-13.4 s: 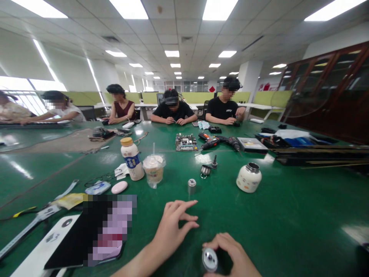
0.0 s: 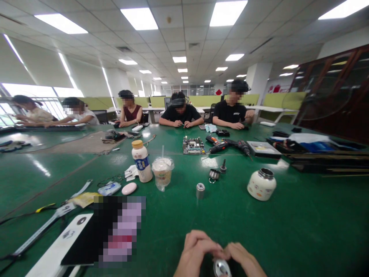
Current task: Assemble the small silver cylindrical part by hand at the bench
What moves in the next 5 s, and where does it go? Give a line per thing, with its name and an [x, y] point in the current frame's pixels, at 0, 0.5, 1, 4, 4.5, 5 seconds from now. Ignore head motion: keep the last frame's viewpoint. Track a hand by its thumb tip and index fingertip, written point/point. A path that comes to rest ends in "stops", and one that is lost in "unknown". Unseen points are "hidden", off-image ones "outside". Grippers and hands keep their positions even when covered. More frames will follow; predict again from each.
small silver cylindrical part: [221, 269] [222, 269] [222, 271] hidden outside outside
left hand: outside/[221, 250] [226, 269]/[220, 241] [221, 273]/[222, 244] unknown

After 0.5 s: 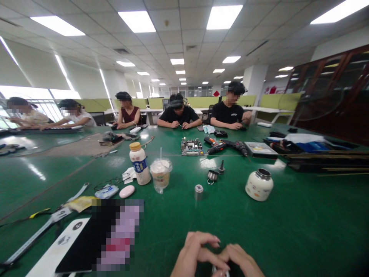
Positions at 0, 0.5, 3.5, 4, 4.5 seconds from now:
small silver cylindrical part: [220, 272] [221, 274] hidden outside outside

